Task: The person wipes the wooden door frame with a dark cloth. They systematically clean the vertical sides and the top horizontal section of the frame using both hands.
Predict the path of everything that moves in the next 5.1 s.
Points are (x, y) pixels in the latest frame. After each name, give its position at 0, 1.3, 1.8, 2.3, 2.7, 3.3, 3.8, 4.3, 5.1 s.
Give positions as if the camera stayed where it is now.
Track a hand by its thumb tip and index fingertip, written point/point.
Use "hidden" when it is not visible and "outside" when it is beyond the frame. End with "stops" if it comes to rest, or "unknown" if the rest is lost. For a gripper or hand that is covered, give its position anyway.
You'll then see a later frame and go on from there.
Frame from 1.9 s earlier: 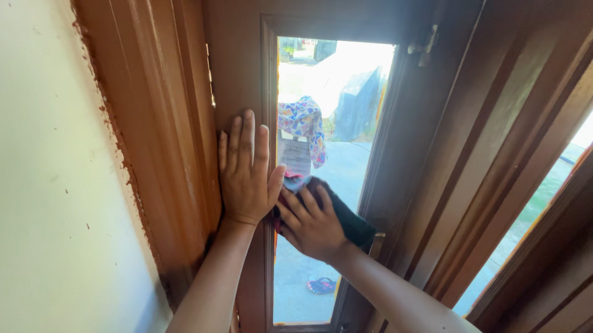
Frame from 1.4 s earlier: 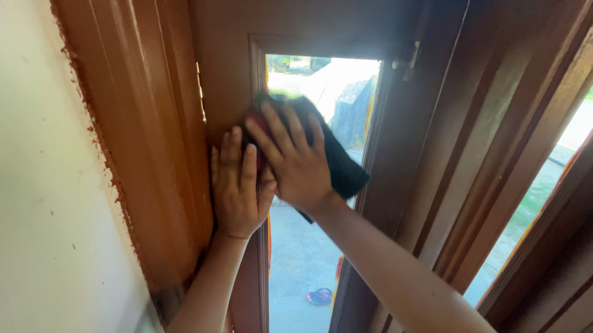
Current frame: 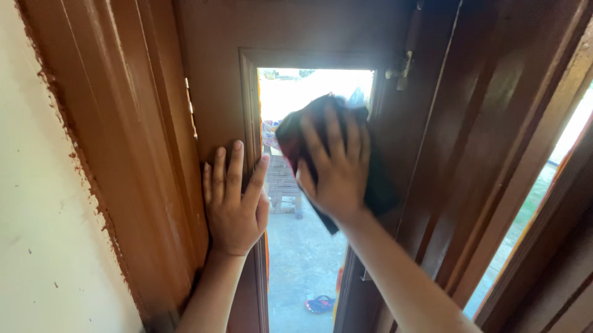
dark cloth with red patch: (335, 162) (315, 222) (304, 137) (305, 251) (267, 115) (342, 147) (339, 247) (352, 149) (376, 167)
left hand: (259, 186)/(265, 155) (246, 187)/(255, 160) (247, 186)/(253, 165) (251, 187)/(257, 169) (273, 203)/(252, 172) (257, 192)/(265, 160) stops
right hand: (302, 160)/(307, 121) (274, 231)/(269, 196) (263, 136)/(264, 91) (272, 261)/(268, 231) (228, 124)/(213, 76) (308, 141)/(313, 102) (309, 243)/(315, 212) (320, 146)/(326, 108) (345, 156)/(368, 114)

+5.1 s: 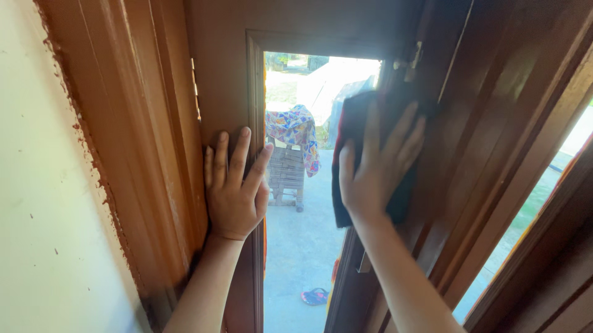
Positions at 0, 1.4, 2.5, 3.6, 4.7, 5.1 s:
dark cloth with red patch: (380, 157) (299, 118) (335, 107) (259, 108) (319, 109) (330, 99)
left hand: (259, 174)/(269, 145) (265, 180)/(238, 145) (265, 180)/(261, 147) (264, 195)/(265, 176) (233, 107)/(235, 43) (235, 103)/(234, 45)
right hand: (350, 145)/(375, 103) (256, 149)/(230, 108) (295, 100)/(303, 52) (211, 114)/(196, 65) (277, 105)/(280, 57) (297, 96)/(303, 47)

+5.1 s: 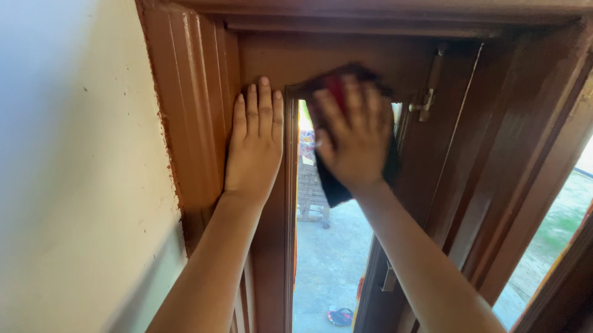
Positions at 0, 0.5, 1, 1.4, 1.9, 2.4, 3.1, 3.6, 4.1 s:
dark cloth with red patch: (352, 131) (358, 155) (362, 132) (374, 131) (325, 146) (355, 190) (318, 237) (332, 173) (355, 108)
right hand: (325, 128)/(330, 90) (330, 148)/(336, 113) (332, 129)/(342, 91) (354, 125)/(357, 91) (294, 141)/(295, 105) (324, 182)/(336, 147) (295, 250)/(272, 234) (295, 178)/(286, 145) (321, 109)/(319, 69)

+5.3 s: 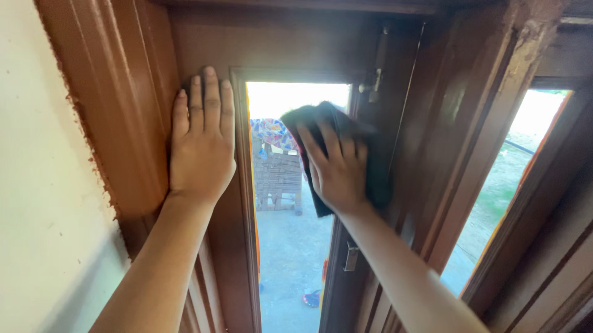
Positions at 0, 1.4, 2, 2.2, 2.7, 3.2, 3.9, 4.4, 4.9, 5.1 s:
dark cloth with red patch: (338, 157) (357, 161) (335, 229) (320, 156) (299, 225) (302, 230) (279, 148) (294, 140) (273, 149) (249, 95)
left hand: (218, 126)/(221, 81) (224, 134)/(222, 98) (242, 212)/(236, 177) (240, 214)/(235, 179) (244, 217)/(238, 183) (242, 218)/(240, 183) (302, 173)/(284, 133) (317, 175)/(320, 137) (296, 178)/(295, 143) (288, 112)/(275, 71)
right hand: (315, 155)/(303, 128) (323, 172)/(320, 145) (312, 261)/(295, 231) (290, 191)/(280, 151) (269, 253)/(261, 221) (306, 236)/(285, 218) (330, 101)/(315, 67) (344, 93)/(350, 63) (346, 87)/(346, 66) (347, 84)/(346, 64)

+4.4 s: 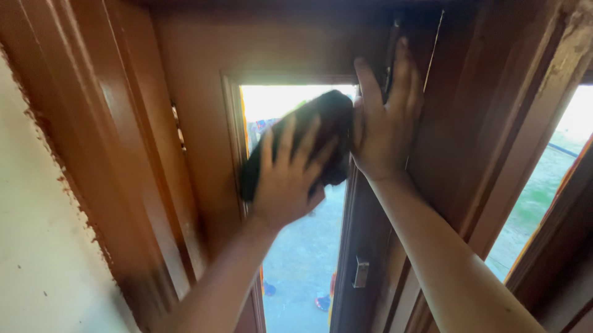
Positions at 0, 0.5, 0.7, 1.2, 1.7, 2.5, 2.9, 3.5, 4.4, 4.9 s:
dark cloth with red patch: (298, 148) (276, 158) (247, 99) (297, 247) (233, 163) (257, 282) (234, 144) (305, 267) (302, 190) (259, 89)
left hand: (323, 188)/(328, 145) (301, 190)/(299, 151) (290, 118)/(275, 72) (316, 264)/(326, 238) (264, 174)/(248, 141) (275, 291)/(278, 270) (260, 160)/(261, 120) (293, 282)/(323, 277) (316, 225)/(340, 195) (299, 129)/(317, 78)

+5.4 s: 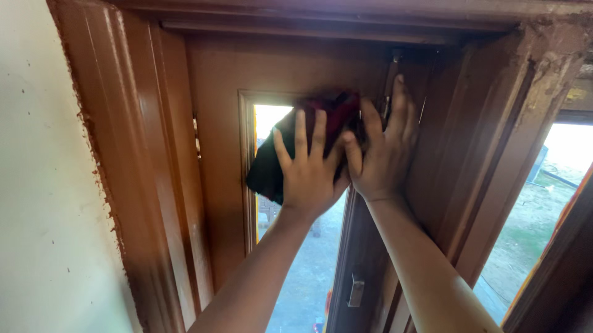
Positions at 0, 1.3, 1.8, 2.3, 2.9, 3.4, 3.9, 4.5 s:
dark cloth with red patch: (302, 146) (289, 115) (289, 253) (252, 101) (304, 181) (291, 200) (273, 157) (269, 281)
left hand: (354, 164)/(346, 127) (329, 132)/(314, 91) (285, 275)/(319, 263) (284, 110)/(277, 68) (332, 217)/(323, 201) (282, 231)/(320, 220) (293, 183)/(301, 148) (265, 300)/(296, 279)
right hand: (345, 128)/(363, 97) (343, 126)/(363, 89) (338, 130)/(361, 96) (356, 130)/(362, 104) (359, 133)/(360, 103) (359, 131)/(360, 104) (361, 136)/(360, 109) (363, 142)/(357, 118)

